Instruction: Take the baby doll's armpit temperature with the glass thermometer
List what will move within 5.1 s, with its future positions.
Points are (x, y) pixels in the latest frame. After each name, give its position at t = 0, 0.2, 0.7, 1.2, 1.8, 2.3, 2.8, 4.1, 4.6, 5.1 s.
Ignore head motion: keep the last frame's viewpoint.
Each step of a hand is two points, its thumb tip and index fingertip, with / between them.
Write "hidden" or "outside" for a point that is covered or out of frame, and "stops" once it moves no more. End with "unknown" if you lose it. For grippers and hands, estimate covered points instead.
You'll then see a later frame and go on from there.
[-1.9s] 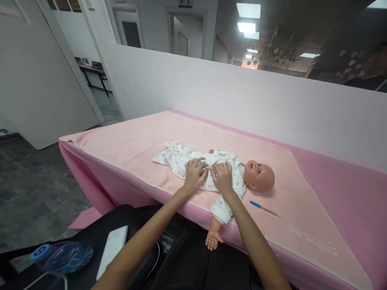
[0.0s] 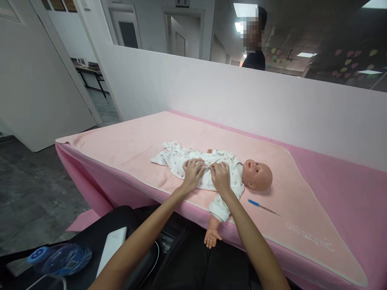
glass thermometer with blue tip: (262, 207) (262, 207) (262, 207) (262, 207) (262, 207) (262, 207) (262, 207) (264, 197) (264, 199) (261, 204)
left hand: (205, 166)/(207, 168) (205, 166)/(207, 168) (206, 167)/(208, 169) (205, 166)/(206, 167) (199, 164)/(195, 171) (203, 166)/(200, 161) (197, 161)/(199, 162) (199, 166)/(203, 166) stops
right hand: (210, 167)/(210, 169) (210, 167)/(210, 169) (210, 167)/(211, 170) (212, 166)/(211, 168) (217, 166)/(215, 167) (219, 165)/(218, 166) (217, 166)/(217, 167) (266, 194)/(266, 196) (261, 195)/(261, 202) (261, 200)/(261, 205)

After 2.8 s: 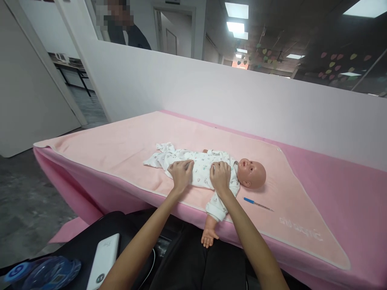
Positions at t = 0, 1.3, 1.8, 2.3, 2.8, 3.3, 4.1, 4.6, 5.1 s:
glass thermometer with blue tip: (257, 204) (258, 195) (259, 197) (256, 201) (263, 184) (256, 189) (243, 205) (249, 187) (255, 168)
right hand: (213, 166)/(213, 167) (260, 192)/(260, 193) (255, 193)/(256, 199) (256, 198)/(256, 203) (265, 179)/(264, 186) (262, 184)/(258, 192) (249, 191)/(248, 196) unknown

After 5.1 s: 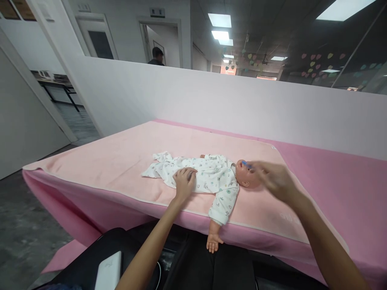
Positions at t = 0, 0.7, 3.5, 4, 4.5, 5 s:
glass thermometer with blue tip: (250, 168) (243, 192) (256, 200) (255, 204) (256, 206) (248, 196)
right hand: (257, 172)/(250, 175) (247, 176)/(241, 187) (256, 201)/(249, 195) (255, 204)/(250, 196) (255, 204)/(249, 198) (253, 200)/(242, 195)

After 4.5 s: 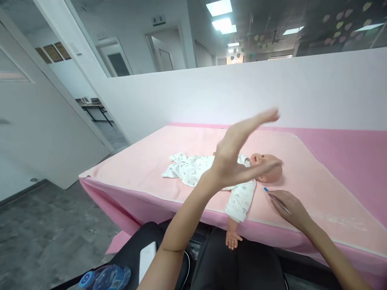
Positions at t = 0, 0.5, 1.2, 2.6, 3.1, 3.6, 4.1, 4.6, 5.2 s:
glass thermometer with blue tip: (276, 201) (267, 190) (279, 175) (261, 185) (268, 196) stops
left hand: (265, 157)/(264, 132) (240, 164)/(242, 162) (243, 168)/(246, 166) (240, 165)/(243, 164) (236, 164)/(239, 164) (235, 164)/(235, 161) (224, 168)/(226, 168) (224, 166)/(227, 166) (228, 168)/(229, 165)
right hand: (274, 199)/(268, 192) (272, 194)/(259, 189) (288, 180)/(279, 171) (261, 183)/(248, 175) (240, 166)/(234, 157) (242, 163)/(236, 159) (243, 166)/(234, 161) (232, 168)/(228, 166) (232, 167)/(229, 166)

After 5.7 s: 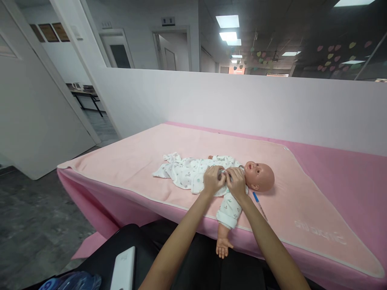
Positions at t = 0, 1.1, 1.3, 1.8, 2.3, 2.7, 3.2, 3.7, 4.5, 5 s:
left hand: (222, 173)/(224, 171) (223, 172)/(224, 170) (222, 172)/(224, 170) (220, 173)/(223, 168) (207, 174)/(209, 174) (206, 172)/(209, 173) (208, 175)/(210, 173) (208, 173)/(210, 172) (231, 172)/(231, 171) (227, 170)/(225, 172)
right hand: (226, 173)/(223, 172) (228, 172)/(225, 175) (224, 173)/(224, 168) (227, 172)/(225, 173) (229, 172)/(226, 174) (228, 172)/(226, 174) (228, 172)/(226, 174) (228, 172)/(226, 174) (267, 215)/(265, 212) (271, 228)/(271, 223)

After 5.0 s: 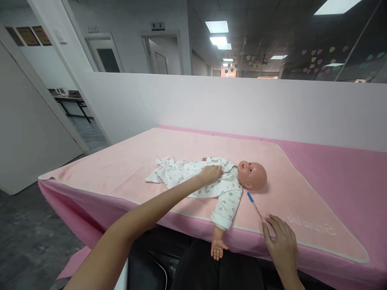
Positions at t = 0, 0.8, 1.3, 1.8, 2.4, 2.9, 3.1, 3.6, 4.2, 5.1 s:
glass thermometer with blue tip: (256, 208) (243, 172) (227, 162) hidden hidden hidden hidden hidden hidden hidden
left hand: (221, 171)/(219, 173) (224, 150)/(223, 148) (226, 152)/(226, 149) (224, 153)/(225, 152) (205, 168)/(208, 170) (215, 170)/(211, 171) (218, 156)/(219, 156) (220, 160)/(215, 162) (221, 160)/(211, 163) (220, 160)/(212, 162)
right hand: (265, 225)/(266, 221) (257, 178)/(254, 177) (235, 163)/(231, 165) unknown

